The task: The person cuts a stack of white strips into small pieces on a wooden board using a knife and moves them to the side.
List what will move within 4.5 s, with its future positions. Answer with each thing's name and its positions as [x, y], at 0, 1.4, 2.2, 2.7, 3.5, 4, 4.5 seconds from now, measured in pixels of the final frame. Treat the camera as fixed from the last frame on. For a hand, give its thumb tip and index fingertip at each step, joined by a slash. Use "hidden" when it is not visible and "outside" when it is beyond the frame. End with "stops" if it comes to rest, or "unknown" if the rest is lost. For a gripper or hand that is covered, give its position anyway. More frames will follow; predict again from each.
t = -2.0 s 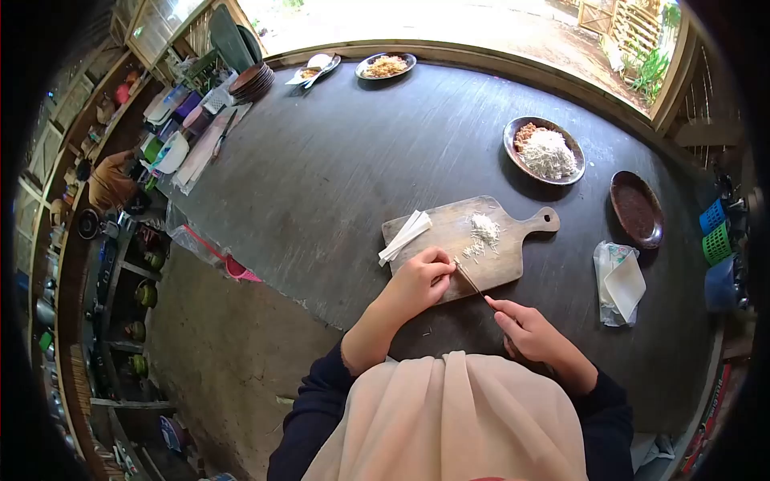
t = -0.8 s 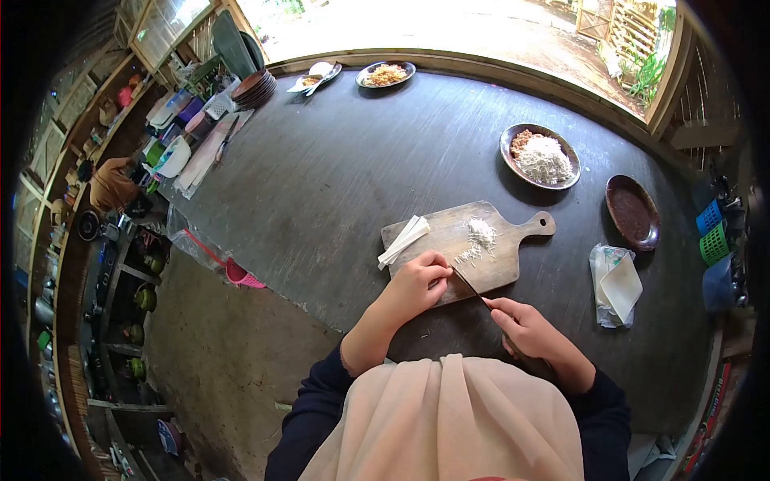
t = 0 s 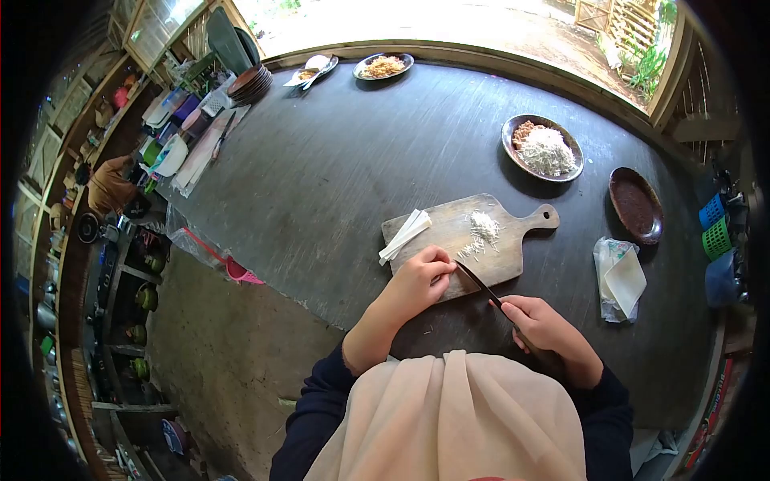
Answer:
knife with dark blade and wooden handle: [490, 295] [500, 302] [502, 316] [506, 305] stops
right hand: [503, 309]/[491, 305] [509, 351]/[506, 305] [524, 353]/[517, 315] [529, 345]/[521, 315] [523, 345]/[515, 319] stops

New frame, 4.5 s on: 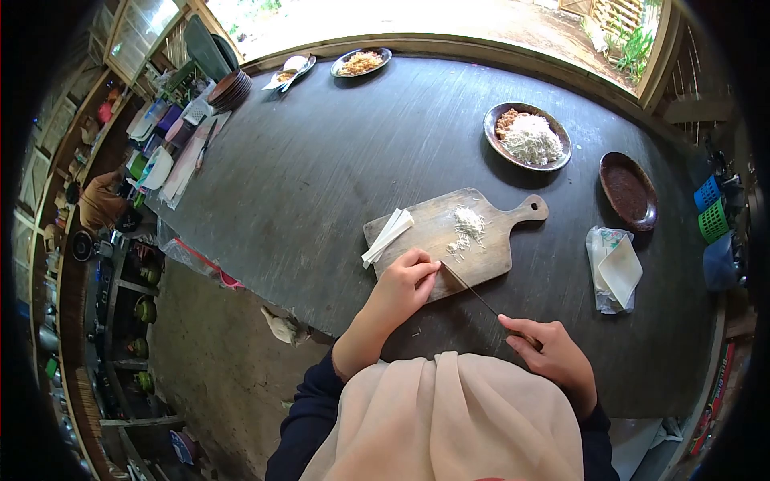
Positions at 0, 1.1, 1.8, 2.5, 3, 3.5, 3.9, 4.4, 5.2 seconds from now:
left hand: [434, 274]/[439, 266] [434, 276]/[437, 268] [434, 274]/[437, 267] [434, 275]/[436, 269] [433, 273]/[437, 267] [437, 287]/[438, 269] [438, 287]/[437, 268] [439, 289]/[436, 269] [443, 292]/[436, 267]

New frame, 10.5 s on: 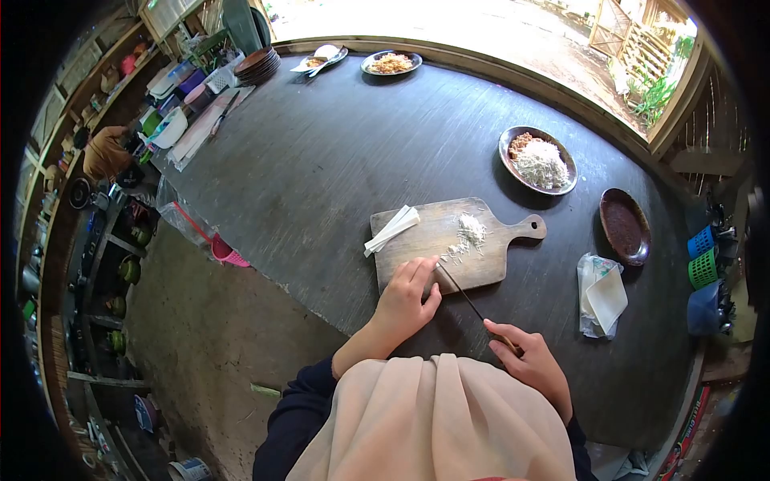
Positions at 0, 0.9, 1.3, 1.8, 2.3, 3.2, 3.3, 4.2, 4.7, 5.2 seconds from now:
right hand: [494, 345]/[487, 322] [492, 344]/[487, 322] [493, 344]/[488, 323] [493, 342]/[488, 320] [491, 342]/[486, 321] [496, 340]/[488, 318] [498, 339]/[488, 318] [499, 339]/[488, 319] [512, 343]/[500, 324] [503, 349]/[497, 326]

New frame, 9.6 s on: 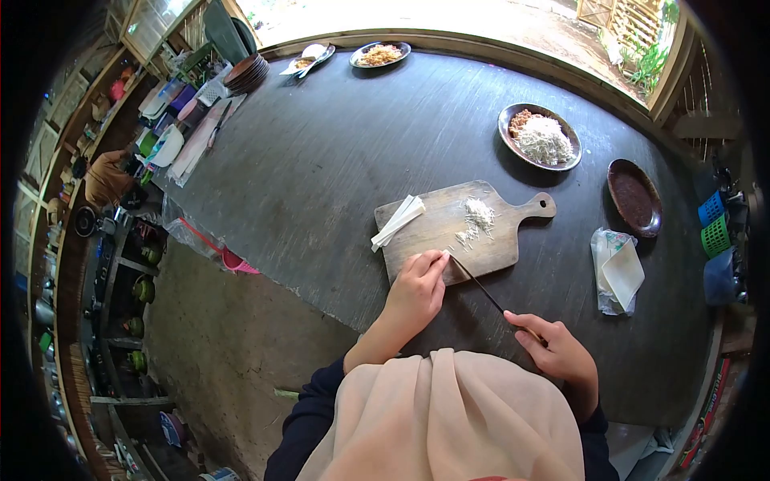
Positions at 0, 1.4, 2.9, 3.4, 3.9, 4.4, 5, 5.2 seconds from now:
right hand: [517, 336]/[507, 315] [509, 338]/[501, 314] [505, 336]/[498, 313] [512, 340]/[503, 316] [508, 337]/[499, 313] [512, 340]/[504, 316] [504, 337]/[496, 313] [500, 336]/[492, 310]

